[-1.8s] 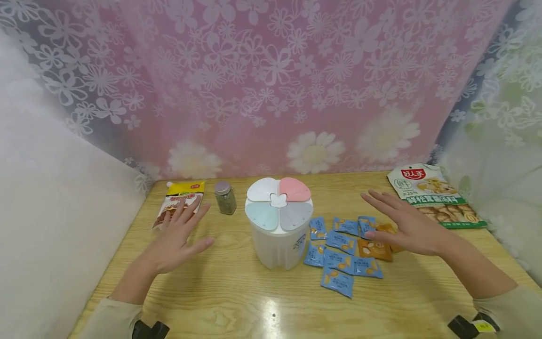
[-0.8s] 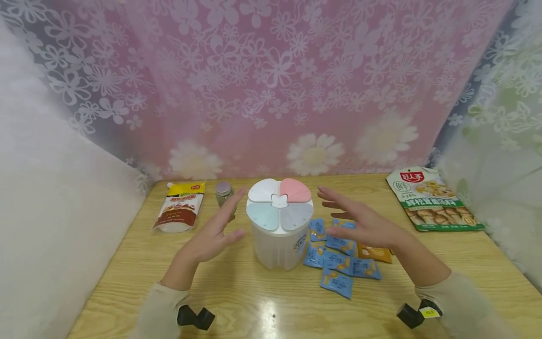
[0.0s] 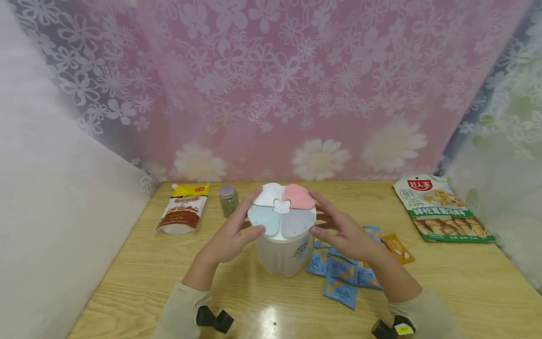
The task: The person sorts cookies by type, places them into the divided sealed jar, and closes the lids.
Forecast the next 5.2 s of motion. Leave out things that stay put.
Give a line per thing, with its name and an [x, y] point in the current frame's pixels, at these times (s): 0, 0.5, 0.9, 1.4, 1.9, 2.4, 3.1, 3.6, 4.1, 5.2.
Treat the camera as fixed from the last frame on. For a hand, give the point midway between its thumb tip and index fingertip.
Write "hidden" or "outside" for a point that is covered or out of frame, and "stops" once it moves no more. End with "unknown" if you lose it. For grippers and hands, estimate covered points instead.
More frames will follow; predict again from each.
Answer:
left hand: [269, 206] [264, 205] [270, 211] [275, 220] [268, 208] [267, 201] [268, 204] stops
right hand: [317, 211] [314, 215] [310, 221] [308, 220] [307, 219] [310, 218] [345, 219] [379, 224] [399, 231] [405, 236]

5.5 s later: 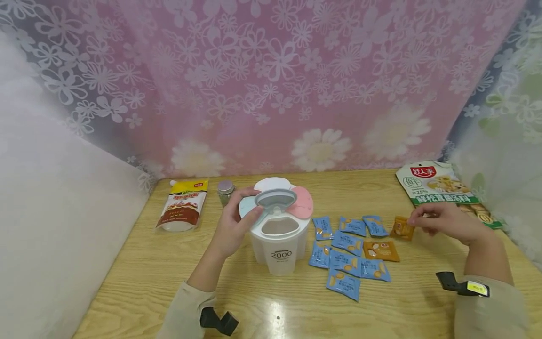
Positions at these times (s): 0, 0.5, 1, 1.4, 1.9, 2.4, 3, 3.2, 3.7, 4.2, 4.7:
orange cookie packet: [403, 228] [390, 211] [343, 200] [306, 199] [274, 210] hidden hidden hidden hidden hidden hidden
right hand: [415, 221] [411, 202] [370, 192] [339, 191] [302, 209] [303, 213] [343, 210] [355, 213] [378, 226] [386, 243] [384, 247]

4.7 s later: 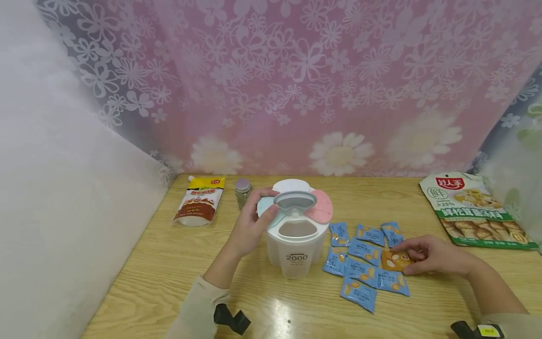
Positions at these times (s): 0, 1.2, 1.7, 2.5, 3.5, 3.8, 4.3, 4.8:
orange cookie packet: [398, 260] [392, 243] [381, 236] [342, 213] hidden hidden hidden hidden
right hand: [404, 259] [399, 230] [390, 226] [361, 205] [326, 215] [325, 207] [320, 210] [320, 210]

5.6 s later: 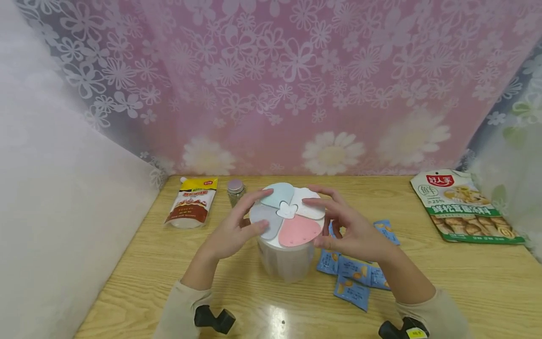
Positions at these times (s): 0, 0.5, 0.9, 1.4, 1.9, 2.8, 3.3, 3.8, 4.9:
blue cookie packet: [386, 232] [386, 232] [386, 232] [386, 232] [386, 232] [386, 232] [386, 232] [388, 230] [374, 209]
left hand: [275, 205] [289, 222] [288, 221] [286, 207] stops
right hand: [315, 221] [315, 223] [315, 221] [324, 218] [353, 212] [381, 219] [390, 226] [391, 227] [383, 204]

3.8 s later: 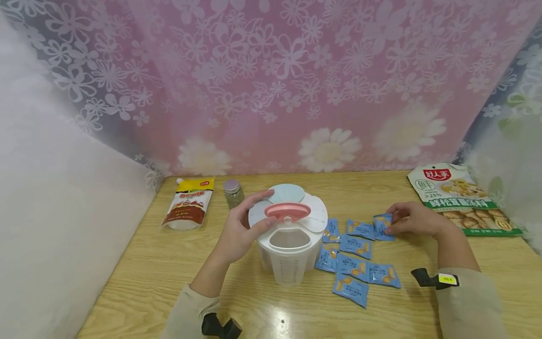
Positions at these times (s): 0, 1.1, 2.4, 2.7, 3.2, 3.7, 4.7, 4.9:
blue cookie packet: [384, 227] [365, 207] [296, 221] [285, 236] hidden hidden hidden hidden
right hand: [389, 223] [379, 201] [325, 225] [313, 232] [329, 222] [353, 212] [357, 213] [356, 218]

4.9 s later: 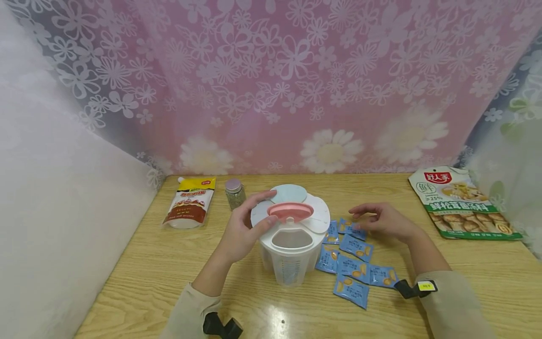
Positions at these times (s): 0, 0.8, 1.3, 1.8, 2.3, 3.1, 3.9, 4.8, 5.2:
blue cookie packet: [352, 229] [355, 228] [354, 214] [353, 213] [348, 219] [309, 222] hidden hidden hidden
right hand: [358, 219] [360, 222] [365, 210] [368, 208] [363, 214] [331, 224] [329, 227] [349, 206] [344, 211]

